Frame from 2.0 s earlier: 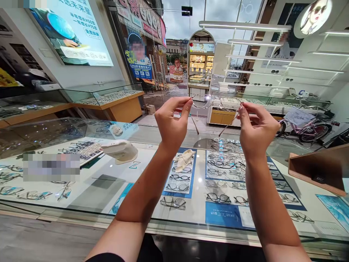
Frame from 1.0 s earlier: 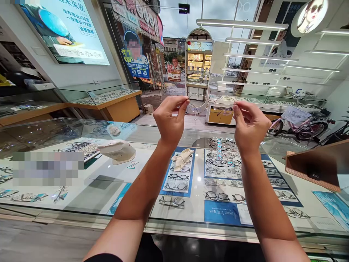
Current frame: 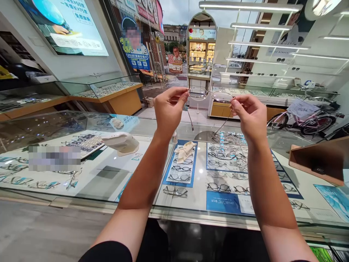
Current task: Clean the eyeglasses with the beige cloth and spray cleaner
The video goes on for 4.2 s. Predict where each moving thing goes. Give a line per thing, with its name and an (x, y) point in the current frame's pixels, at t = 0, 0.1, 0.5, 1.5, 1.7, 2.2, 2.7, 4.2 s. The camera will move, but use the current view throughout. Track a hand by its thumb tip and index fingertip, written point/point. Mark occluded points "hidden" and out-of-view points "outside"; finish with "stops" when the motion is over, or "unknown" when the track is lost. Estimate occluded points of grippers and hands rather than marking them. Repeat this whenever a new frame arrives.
thin gold-rimmed eyeglasses: (210, 96) (210, 99) (222, 119) (228, 160) (227, 160) (223, 158) (220, 157) (235, 106)
beige cleaning cloth: (185, 151) (185, 151) (192, 150) (227, 191) (224, 194) (222, 198) (214, 186) hidden
left hand: (189, 93)/(189, 92) (187, 100)/(186, 97) (195, 152)/(192, 147) (226, 163)/(229, 162) (228, 167)/(228, 164) (222, 163)/(223, 167) (214, 154)/(218, 161) (209, 102)/(208, 99)
right hand: (231, 102)/(231, 103) (231, 104)/(231, 106) (233, 121)/(235, 121) (235, 177)/(234, 178) (230, 183)/(231, 184) (226, 185)/(228, 186) (221, 181)/(222, 182) (270, 100)/(266, 102)

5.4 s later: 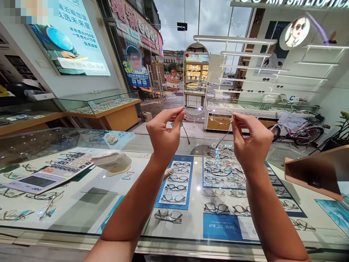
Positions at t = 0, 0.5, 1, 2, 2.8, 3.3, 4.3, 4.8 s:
thin gold-rimmed eyeglasses: (208, 116) (214, 117) (212, 119) (207, 117) (207, 118) (205, 121) (203, 134) (211, 129)
left hand: (185, 114)/(185, 109) (192, 118)/(193, 113) (189, 116)/(190, 111) (185, 115)/(186, 111) (186, 115)/(188, 112) (187, 118)/(191, 115) (203, 125)/(200, 123) (204, 126)/(202, 132)
right hand: (235, 122)/(230, 116) (237, 120)/(235, 115) (237, 120)/(233, 113) (234, 117)/(231, 114) (232, 118)/(228, 110) (222, 126)/(218, 122) (209, 142)/(207, 144) (215, 130)/(213, 132)

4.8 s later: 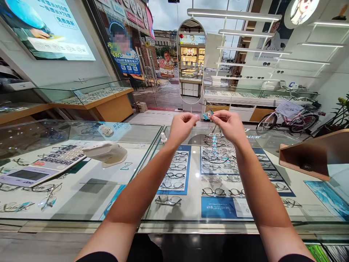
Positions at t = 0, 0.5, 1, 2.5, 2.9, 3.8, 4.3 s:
black-rimmed eyeglasses: hidden hidden hidden (223, 150) (196, 130) (197, 146) (200, 143)
left hand: (199, 114)/(197, 120) (206, 119)/(205, 125) (215, 154)/(216, 157) (220, 151)/(218, 153) (196, 128)/(193, 132) (197, 147)/(195, 148) (192, 146)/(191, 149)
right hand: (211, 118)/(209, 120) (204, 123)/(201, 124) (234, 102)/(251, 125) unknown

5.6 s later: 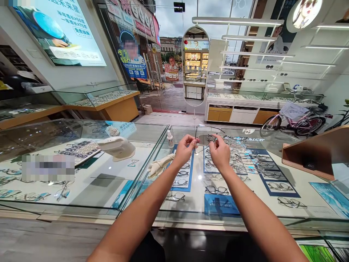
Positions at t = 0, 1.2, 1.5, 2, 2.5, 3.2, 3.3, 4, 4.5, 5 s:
black-rimmed eyeglasses: (205, 135) (209, 137) (210, 136) (209, 136) (209, 135) (201, 141) (199, 141) (210, 135) stops
small spray bottle: (170, 138) (170, 138) (170, 138) (169, 137) (180, 134) (189, 145) (189, 146) (197, 150) (180, 136) (173, 138)
left hand: (198, 140)/(195, 142) (200, 143)/(202, 144) (193, 139)/(195, 136) (175, 140)/(171, 135) (187, 133)/(185, 136) (190, 135)/(194, 147) (190, 135)/(193, 147) (200, 144)/(197, 155) (185, 137)/(183, 138) (176, 142)/(176, 140)
right hand: (212, 142)/(211, 136) (200, 146)/(198, 144) (203, 144)/(201, 142) (205, 143)/(201, 143) (207, 141)/(203, 143) (200, 145)/(198, 151) (199, 146)/(197, 152) (209, 139)/(206, 144) stops

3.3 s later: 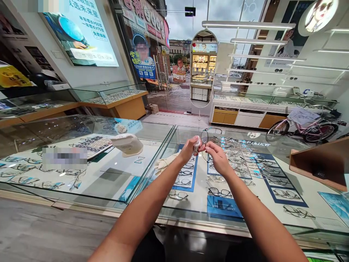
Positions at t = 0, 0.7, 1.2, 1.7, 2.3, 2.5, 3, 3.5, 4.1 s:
black-rimmed eyeglasses: (206, 142) (217, 137) (217, 136) (218, 135) (218, 136) (216, 139) (215, 139) (210, 140) (205, 141)
beige cleaning cloth: (163, 164) (163, 164) (163, 164) (163, 164) (163, 164) (178, 166) (203, 162) (211, 146) (201, 154)
small spray bottle: (196, 146) (203, 150) (187, 135) (180, 138) stops
left hand: (198, 136)/(200, 147) (207, 145)/(203, 155) (191, 137)/(189, 138) (182, 141)/(182, 140) (175, 144)/(176, 140) (178, 162)/(175, 156) (189, 140)/(186, 145) (196, 135)/(205, 138) (202, 140)/(198, 150)
right hand: (206, 147)/(203, 152) (215, 140)/(212, 145) (216, 140)/(212, 144) (216, 139)/(211, 143) (218, 139)/(214, 143) (216, 140)/(212, 144) (215, 141)/(211, 146) (210, 144)/(207, 151) (207, 147)/(202, 152)

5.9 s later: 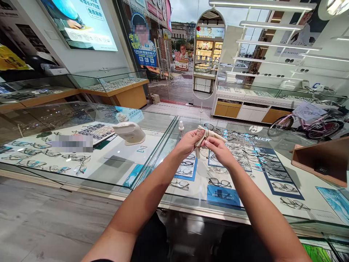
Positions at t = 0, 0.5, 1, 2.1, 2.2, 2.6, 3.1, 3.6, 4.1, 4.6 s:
black-rimmed eyeglasses: (206, 137) (205, 142) (205, 139) (205, 141) (205, 141) (206, 138) (207, 139) (217, 134) stops
beige cleaning cloth: (204, 137) (206, 137) (203, 137) (203, 137) (203, 138) (203, 137) (204, 136) (210, 145) stops
left hand: (206, 130)/(204, 140) (207, 132)/(205, 134) (207, 135)/(207, 133) (208, 133)/(206, 134) (205, 130)/(205, 135) (209, 138)/(208, 133) (202, 127)/(206, 133) (207, 132)/(212, 142) (213, 136)/(215, 142) (216, 146)/(217, 142)
right hand: (205, 142)/(202, 147) (202, 144)/(201, 144) (207, 140)/(204, 144) (205, 143)/(202, 146) (205, 142)/(202, 146) (208, 140)/(205, 143) (208, 139)/(204, 141) (221, 131)/(216, 132) (213, 134)/(208, 134) (215, 134)/(211, 134)

